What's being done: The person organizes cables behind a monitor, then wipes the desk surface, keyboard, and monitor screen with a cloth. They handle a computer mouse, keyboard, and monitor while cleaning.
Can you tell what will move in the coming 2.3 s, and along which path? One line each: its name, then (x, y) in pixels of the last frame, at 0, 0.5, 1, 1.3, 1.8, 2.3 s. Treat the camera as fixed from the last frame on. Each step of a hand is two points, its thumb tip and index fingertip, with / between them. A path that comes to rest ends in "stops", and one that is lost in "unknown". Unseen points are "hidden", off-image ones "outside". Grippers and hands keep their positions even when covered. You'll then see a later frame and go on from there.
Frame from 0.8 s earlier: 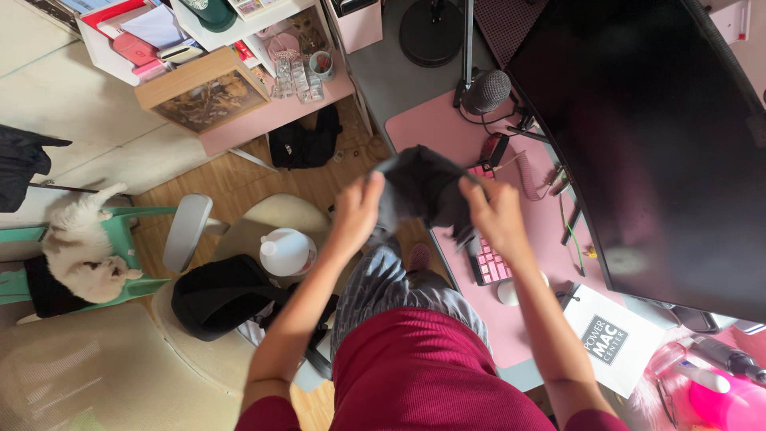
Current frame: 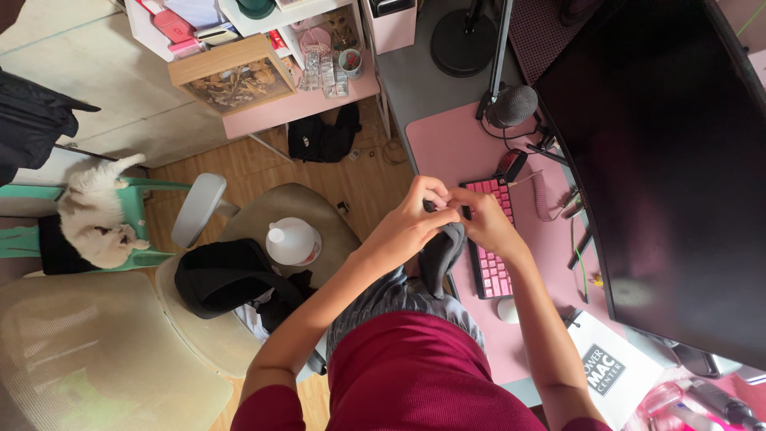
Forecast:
dark gray cloth: (440, 248) (428, 235) (405, 125) (376, 78) (316, 6) (216, 71)
left hand: (443, 231)/(456, 221) (427, 226)/(409, 183) (293, 141)/(273, 144) (250, 69)/(239, 62) outside outside
right hand: (449, 216)/(442, 200) (439, 184)/(438, 187) (513, 42)/(512, 62) outside/(506, 3) outside outside

